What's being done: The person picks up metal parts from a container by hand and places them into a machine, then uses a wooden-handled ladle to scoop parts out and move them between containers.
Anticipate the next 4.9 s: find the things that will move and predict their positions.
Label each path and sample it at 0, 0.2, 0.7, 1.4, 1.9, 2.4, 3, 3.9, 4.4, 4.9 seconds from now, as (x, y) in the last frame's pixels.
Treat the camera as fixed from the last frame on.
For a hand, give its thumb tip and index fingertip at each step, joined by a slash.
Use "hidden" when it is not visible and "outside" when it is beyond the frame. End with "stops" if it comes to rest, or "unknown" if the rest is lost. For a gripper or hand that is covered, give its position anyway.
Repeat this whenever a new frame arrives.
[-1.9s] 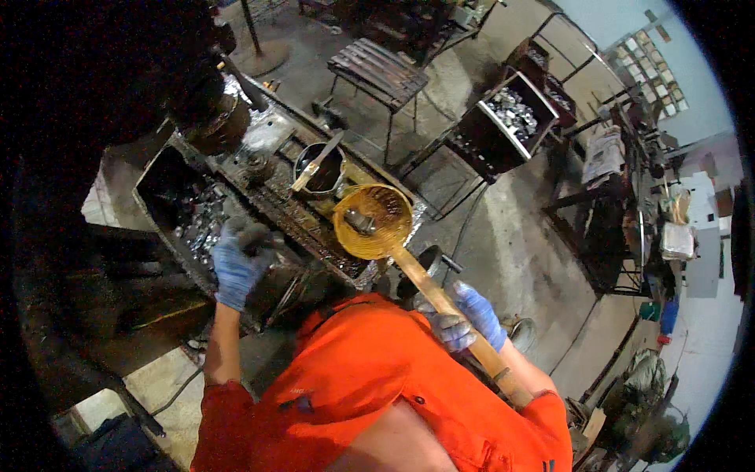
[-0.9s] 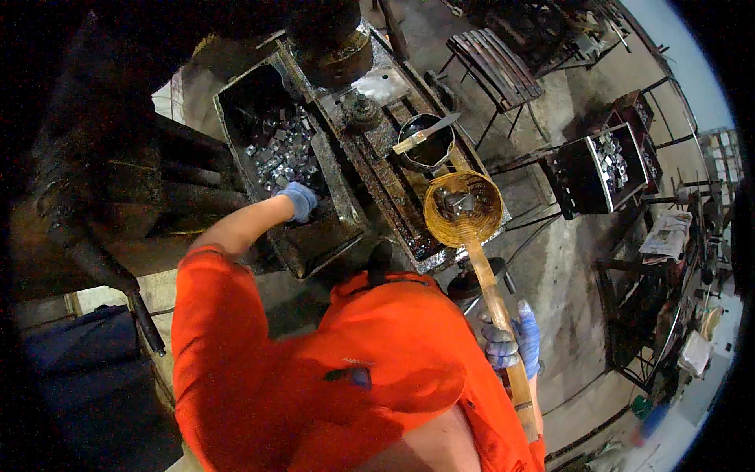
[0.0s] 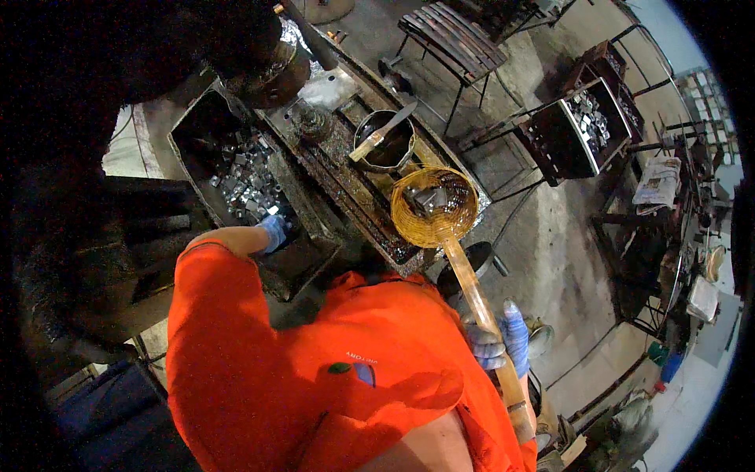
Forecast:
handful of square metal parts: hidden hidden hidden (257, 186) (436, 205) hidden hidden hidden hidden hidden
left hand: (286, 238)/(281, 240) (281, 243)/(278, 240) (269, 240)/(275, 232) (270, 200)/(266, 188) (424, 217)/(436, 199) (287, 238)/(290, 230) (304, 242)/(305, 231) (429, 220)/(427, 200) (261, 170)/(248, 155) (255, 165)/(236, 131)
right hand: (512, 303)/(472, 316) (513, 302)/(473, 316) (511, 303)/(469, 319) (514, 294)/(475, 311) (517, 289)/(474, 312) (518, 288)/(477, 312) (519, 292)/(477, 314) (518, 289)/(475, 312) (522, 287)/(479, 310) (522, 293)/(479, 314)

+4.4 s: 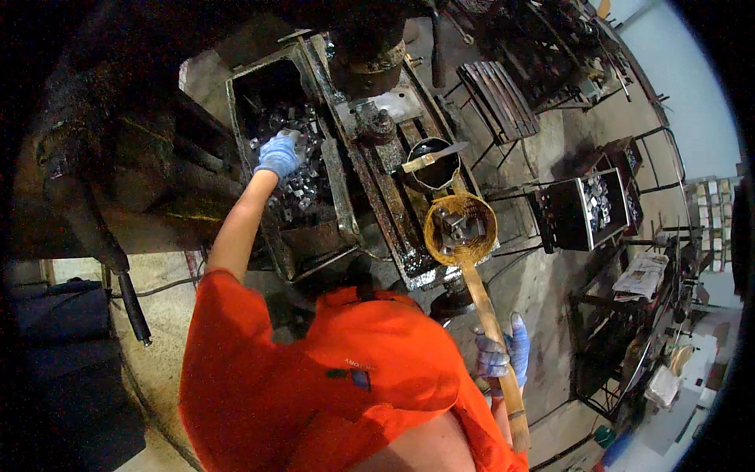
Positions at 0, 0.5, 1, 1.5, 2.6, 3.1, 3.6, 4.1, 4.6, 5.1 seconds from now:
handful of square metal parts: hidden hidden hidden (299, 116) (286, 115) (337, 166) (463, 219) hidden hidden hidden
left hand: (306, 151)/(297, 132) (296, 146)/(289, 108) (297, 133)/(288, 108) (301, 135)/(300, 109) (288, 123)/(288, 107) (351, 173)/(345, 156) (453, 221)/(465, 195) (315, 131)/(304, 102) (309, 133)/(307, 110) (320, 127)/(307, 103)
right hand: (520, 317)/(480, 329) (518, 323)/(479, 332) (517, 324)/(477, 334) (513, 330)/(475, 341) (511, 325)/(467, 330) (514, 317)/(470, 321) (518, 315)/(472, 321) (514, 320)/(478, 334) (507, 321)/(473, 333) (499, 325)/(464, 333)

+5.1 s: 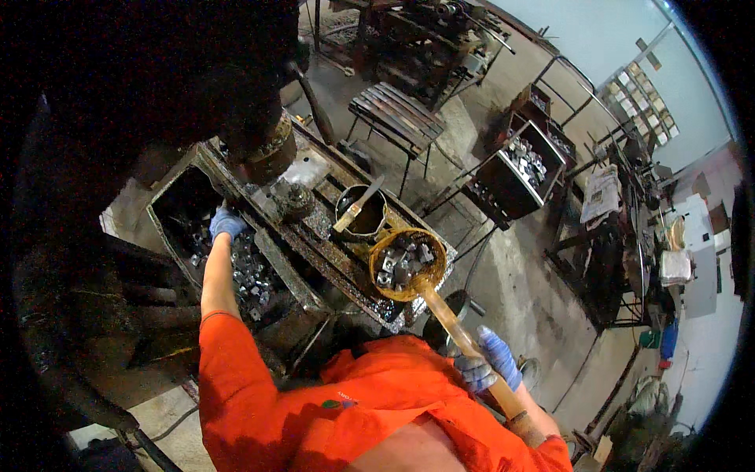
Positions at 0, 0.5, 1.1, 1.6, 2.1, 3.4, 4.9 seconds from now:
yellow wicker ladle with wooden handle: (425, 289) (427, 290) (432, 291) (426, 293) (427, 292) (429, 290) (447, 303)
handful of square metal parts: hidden hidden (221, 227) (415, 267) hidden hidden hidden
handful of square metal parts: hidden hidden hidden hidden hidden (218, 235) (415, 253)
left hand: (249, 219)/(229, 199) (243, 215)/(234, 202) (241, 225)/(227, 212) (419, 268)/(422, 253) (237, 252)/(224, 227) (222, 258)/(228, 232) (437, 270)/(449, 252)
right hand: (487, 327)/(458, 350) (478, 331)/(451, 355) (482, 324)/(462, 349) (488, 316)/(466, 344) (491, 315)/(472, 342) (487, 325)/(469, 347) (482, 306)/(469, 332)

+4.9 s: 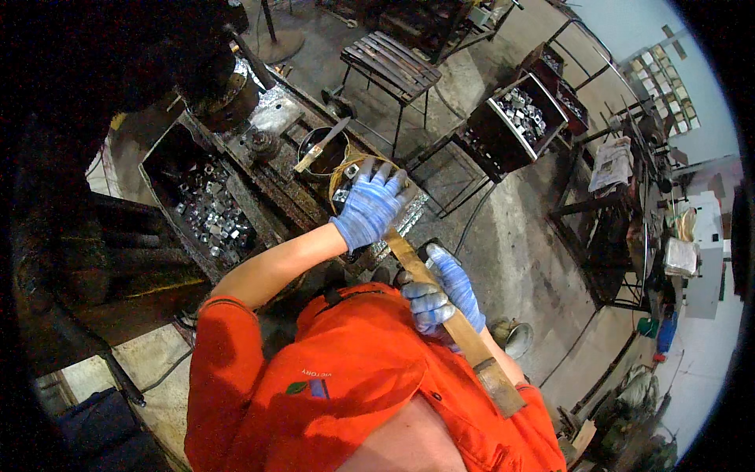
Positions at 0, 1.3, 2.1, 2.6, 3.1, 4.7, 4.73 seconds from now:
handful of square metal parts: hidden hidden (216, 190) (213, 189) (204, 183) (373, 180) (375, 182)
left hand: (399, 208)/(412, 189) (210, 191)/(202, 181) (216, 209)/(225, 186) (219, 201)/(222, 185) (207, 189)/(206, 177) (368, 194)/(382, 163) (367, 193)/(381, 161)
right hand: (436, 245)/(417, 272) (449, 254)/(407, 279) (450, 264)/(420, 285) (444, 265)/(415, 285) (446, 262)/(415, 281) (443, 253)/(419, 280) (442, 253)/(419, 280)

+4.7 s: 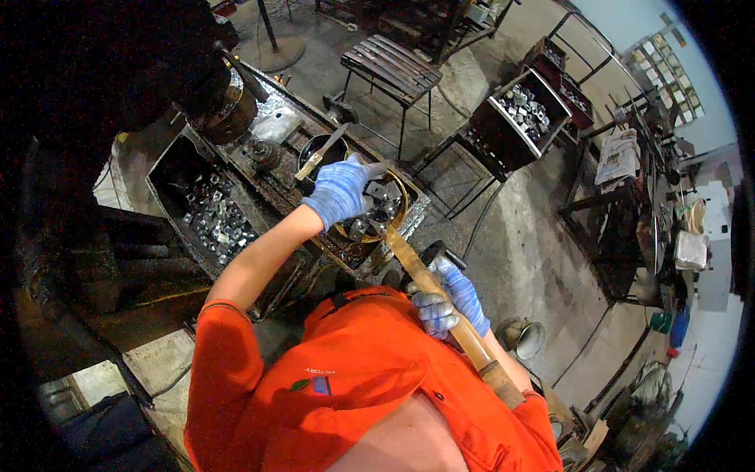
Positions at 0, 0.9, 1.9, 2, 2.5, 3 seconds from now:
yellow wicker ladle with wooden handle: (393, 237) (390, 235) (391, 245) (392, 246) (394, 242) (451, 260)
left hand: (368, 200)/(380, 168) (267, 223)/(275, 211) (341, 271)/(349, 264) (380, 277)/(388, 265) (418, 249)/(435, 241) (466, 283)/(482, 276)
right hand: (444, 258)/(420, 286) (451, 259)/(418, 284) (439, 256)/(407, 284) (436, 261)/(403, 286) (441, 289)/(426, 312) (483, 338)/(465, 355)

